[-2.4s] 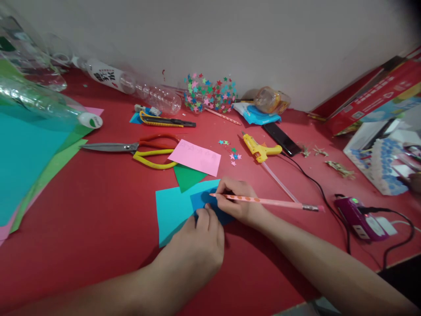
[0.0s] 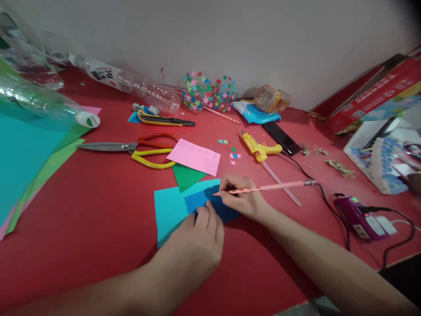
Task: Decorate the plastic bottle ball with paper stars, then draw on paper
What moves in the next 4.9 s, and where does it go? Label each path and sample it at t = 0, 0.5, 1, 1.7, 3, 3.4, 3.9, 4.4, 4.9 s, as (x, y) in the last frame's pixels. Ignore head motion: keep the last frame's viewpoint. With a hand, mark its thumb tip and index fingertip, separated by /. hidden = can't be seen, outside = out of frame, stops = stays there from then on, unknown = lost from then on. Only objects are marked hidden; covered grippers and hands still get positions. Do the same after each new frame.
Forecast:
pink pencil with eraser: (261, 189) (261, 189) (262, 191) (266, 191) (264, 196) (267, 193) (264, 198) (263, 198) (267, 200)

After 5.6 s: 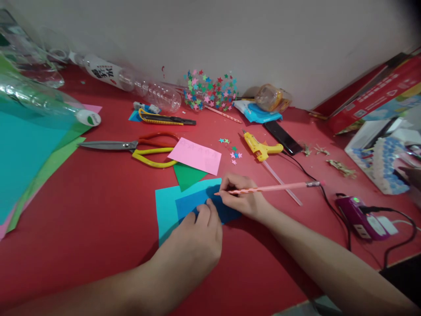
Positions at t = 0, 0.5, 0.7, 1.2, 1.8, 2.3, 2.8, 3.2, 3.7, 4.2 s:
pink pencil with eraser: (262, 189) (263, 190) (263, 191) (267, 192) (265, 195) (261, 200) (266, 197) (268, 195) (266, 200) (270, 187)
right hand: (221, 193)/(225, 196) (220, 187)/(224, 191) (221, 188)/(225, 192) (224, 193)/(229, 195) (221, 194)/(226, 196) (216, 194)/(220, 197) (223, 190)/(227, 194) (225, 189)/(229, 193) (220, 196)/(224, 199) (225, 179)/(229, 186)

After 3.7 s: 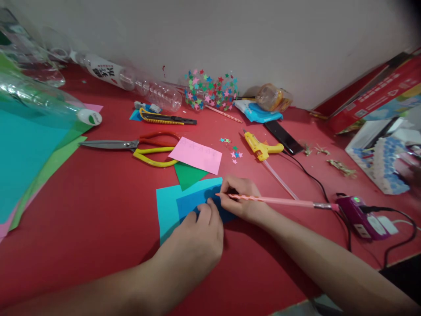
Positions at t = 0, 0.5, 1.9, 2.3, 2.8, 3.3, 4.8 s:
pink pencil with eraser: (266, 199) (271, 187) (265, 184) (265, 185) (267, 187) (270, 187) (270, 190)
left hand: (206, 229)/(217, 209) (205, 228)/(214, 211) (207, 229)/(220, 209) (208, 229)/(220, 210) (207, 230)/(221, 210) (218, 231)/(230, 208) (208, 230)/(221, 209)
right hand: (221, 195)/(225, 198) (226, 179)/(230, 185) (224, 190)/(227, 192) (223, 184)/(226, 188) (225, 188)/(229, 190) (228, 191)/(231, 191) (228, 187)/(230, 190)

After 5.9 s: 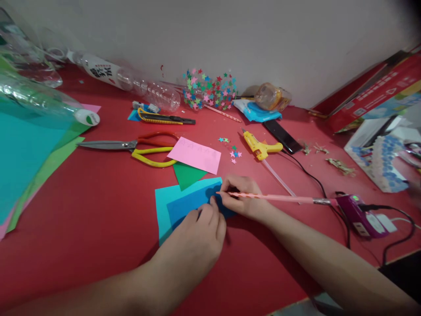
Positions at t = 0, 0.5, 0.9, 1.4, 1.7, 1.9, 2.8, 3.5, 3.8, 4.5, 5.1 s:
pink pencil with eraser: (266, 197) (250, 208) (268, 200) (254, 222) (271, 207) (263, 200) (256, 192) (254, 200) (251, 207) (252, 197) (251, 198)
dark blue paper piece: (201, 201) (200, 199) (200, 192) (192, 145) stops
turquoise paper piece: (170, 197) (170, 197) (170, 197) (194, 200) (219, 204) (230, 216) (224, 219) stops
left hand: (206, 229)/(220, 209) (207, 226)/(218, 209) (223, 236)/(233, 221) (215, 230)/(223, 215) (203, 225)/(214, 209) (209, 231)/(220, 213) (208, 237)/(216, 217) (210, 236)/(215, 216) stops
right hand: (221, 193)/(225, 196) (219, 185)/(214, 180) (231, 173)/(229, 167) (217, 192)/(211, 193) (230, 179)/(223, 187) (222, 190)/(217, 189) (215, 194)/(215, 195) (212, 199)/(214, 200) (215, 204)/(210, 203) (213, 199)/(214, 203) (213, 202)/(214, 202)

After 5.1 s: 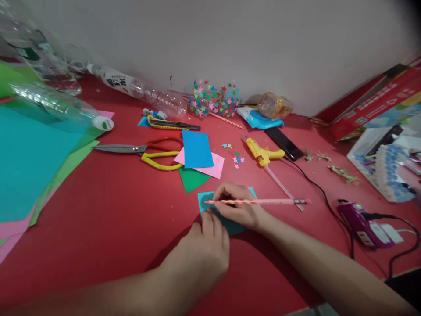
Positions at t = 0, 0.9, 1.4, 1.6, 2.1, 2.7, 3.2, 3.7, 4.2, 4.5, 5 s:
right hand: (217, 205)/(218, 205) (216, 204)/(216, 207) (214, 197)/(216, 201) (214, 196)/(217, 200) (217, 202)/(223, 204) (214, 202)/(217, 205) (213, 202)/(214, 205) (218, 197)/(223, 203) (215, 202)/(220, 207) (214, 207)/(216, 210) (217, 196)/(220, 202)

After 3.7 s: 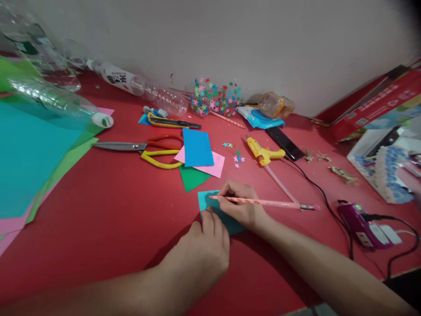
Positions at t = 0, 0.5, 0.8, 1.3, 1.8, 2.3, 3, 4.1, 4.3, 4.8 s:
right hand: (218, 196)/(223, 202) (216, 200)/(221, 206) (215, 205)/(216, 208) (218, 195)/(220, 200) (220, 198)/(221, 200) (222, 199)/(223, 201) (220, 193)/(223, 198) (221, 198)/(225, 202) (217, 198)/(220, 202) (219, 195)/(224, 200)

